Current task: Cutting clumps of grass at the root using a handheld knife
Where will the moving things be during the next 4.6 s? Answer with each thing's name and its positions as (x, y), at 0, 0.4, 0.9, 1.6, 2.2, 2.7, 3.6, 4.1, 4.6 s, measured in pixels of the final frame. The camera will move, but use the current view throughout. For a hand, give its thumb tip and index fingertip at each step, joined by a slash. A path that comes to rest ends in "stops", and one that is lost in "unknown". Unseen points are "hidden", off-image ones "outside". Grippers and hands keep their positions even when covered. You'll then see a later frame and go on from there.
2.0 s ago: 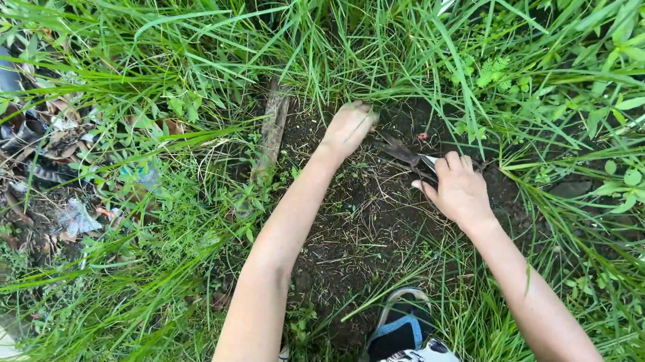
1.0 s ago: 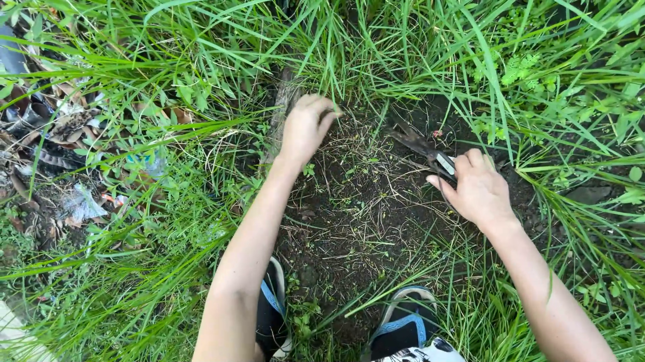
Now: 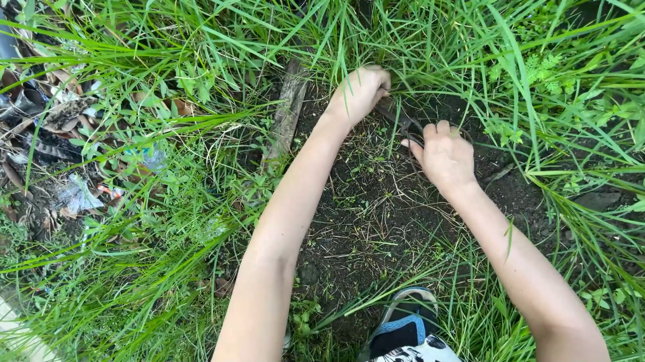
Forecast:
rusty metal garden shears: (405, 124) (409, 129) (442, 153) (428, 140) (414, 124) (438, 147) (446, 149) (451, 149) (466, 146)
clump of long grass: (387, 82) (388, 78) (389, 83) (394, 76) (391, 76) (392, 67) (414, 86) (416, 83) (415, 72)
left hand: (385, 91)/(386, 91) (378, 86)/(386, 89) (384, 102)/(390, 84) (389, 92)/(395, 86) (388, 76)/(399, 81) (389, 79)/(393, 73) (411, 113)/(413, 96) (413, 100)/(413, 93) (413, 89)/(414, 83)
right hand: (406, 142)/(430, 138) (408, 149)/(427, 153) (435, 176)/(470, 174) (429, 157)/(450, 160) (413, 142)/(442, 138) (436, 166)/(465, 167) (440, 167)/(471, 165) (450, 168)/(471, 178) (457, 163)/(491, 168)

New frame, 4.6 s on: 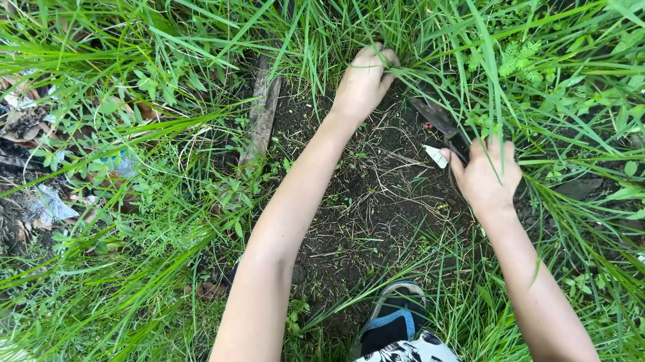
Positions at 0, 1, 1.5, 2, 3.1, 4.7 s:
rusty metal garden shears: (451, 132) (434, 119) (425, 122) (428, 124) (458, 150) hidden
clump of long grass: (397, 58) (411, 53) (410, 45) (410, 44) (415, 35) (499, 321)
left hand: (396, 76)/(396, 70) (410, 84)/(407, 52) (407, 77)/(412, 60) (402, 71)/(407, 61) (407, 65)/(412, 56) (443, 298)/(429, 285)
right hand: (443, 150)/(477, 153) (423, 138)/(463, 132) (420, 140)/(451, 144) (418, 141)/(452, 140) (448, 171)/(478, 178) outside

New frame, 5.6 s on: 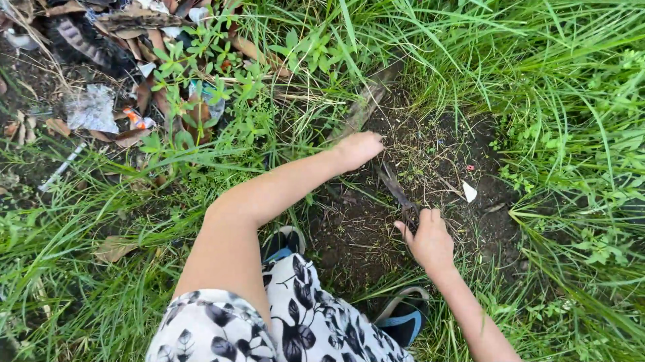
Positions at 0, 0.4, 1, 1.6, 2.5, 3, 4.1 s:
rusty metal garden shears: (405, 202) (397, 197) (397, 194) (385, 183) (387, 184) (381, 183) (383, 175)
small bunch of grass and weeds: (351, 129) (350, 129) (348, 114) (344, 116) (343, 120) (344, 117) (343, 112)
left hand: (369, 153)/(372, 155) (372, 152)/(376, 152) (362, 142)/(368, 139) (356, 151)/(360, 142) (355, 149)/(355, 149) (353, 141)/(357, 141) (354, 137)/(355, 140)
right hand: (394, 224)/(422, 222) (389, 212)/(410, 210) (391, 208)/(409, 211) (377, 203)/(401, 199) (382, 206)/(404, 200) (381, 199)/(396, 197) (380, 191)/(399, 188)

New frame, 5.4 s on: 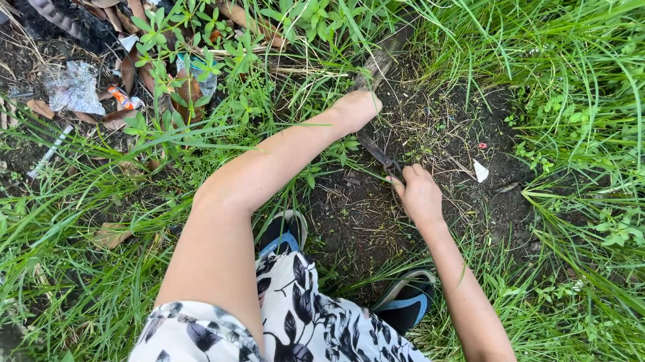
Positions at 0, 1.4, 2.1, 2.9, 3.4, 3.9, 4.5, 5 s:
rusty metal garden shears: (389, 165) (404, 171) (388, 186) (385, 185) (405, 205) (378, 201) (378, 200) (396, 197)
small bunch of grass and weeds: (351, 88) (359, 91) (337, 122) (348, 122) (346, 142) (329, 152) (332, 148) (342, 125)
left hand: (366, 112)/(368, 110) (372, 123)/(377, 116) (336, 149)/(344, 145) (353, 148)/(356, 147) (349, 171)/(357, 169) (333, 177)/(340, 185) (337, 170)/(344, 175) (334, 141)/(350, 143)
right hand: (390, 182)/(404, 180) (399, 187)/(415, 194) (387, 207)/(407, 199) (388, 202)/(401, 201) (402, 230)/(423, 219) (384, 221)/(398, 211) (383, 217)/(396, 215) (394, 219)/(415, 213)

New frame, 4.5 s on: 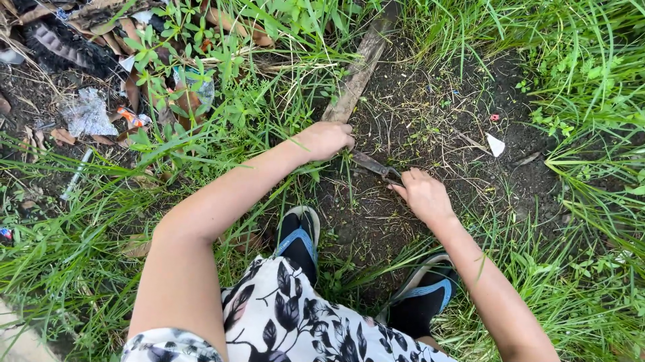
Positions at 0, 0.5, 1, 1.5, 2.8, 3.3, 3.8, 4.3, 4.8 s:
rusty metal garden shears: (386, 172) (403, 165) (393, 153) (392, 172) (374, 191) (551, 270) (506, 279) (393, 117) (392, 116)
small bunch of grass and weeds: (331, 125) (336, 99) (337, 98) (326, 137) (325, 159) (368, 144) (360, 113) (344, 62) (357, 61)
left hand: (339, 147)/(347, 151) (330, 116)/(347, 116) (326, 114)/(341, 105) (322, 145)/(333, 144) (321, 163)/(325, 163) (347, 139)/(366, 138) (348, 105)/(358, 114) (343, 72)/(346, 62) (352, 70)/(355, 61)
right hand: (393, 188)/(406, 184) (404, 188)/(425, 179) (395, 172)/(410, 169) (400, 189)/(416, 185) (382, 207)/(394, 201) (556, 295)/(592, 303) (499, 297)/(518, 303) (391, 142)/(413, 130) (400, 134)/(416, 128)

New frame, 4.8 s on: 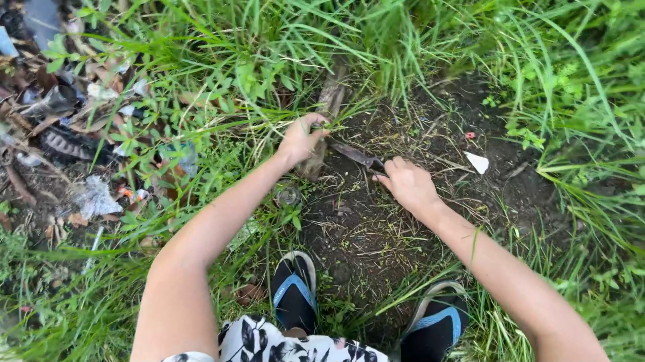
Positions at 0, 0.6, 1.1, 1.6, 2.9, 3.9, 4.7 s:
rusty metal garden shears: (371, 163) (636, 289) (577, 241) (521, 209) (516, 216) (447, 149) (428, 142)
small bunch of grass and weeds: (328, 125) (470, 241) (529, 309) hidden hidden hidden hidden
left hand: (325, 132)/(326, 125) (444, 231)/(461, 242) (489, 308)/(506, 312) (375, 203)/(390, 193) (364, 126)/(381, 125) (385, 99)/(388, 94) (392, 104)/(396, 103)
right hand: (382, 178)/(396, 169) (629, 305)/outside (575, 259)/(603, 288) (530, 229)/(548, 244) (500, 227)/(529, 235) (438, 169)/(466, 164) (423, 161)/(446, 153)

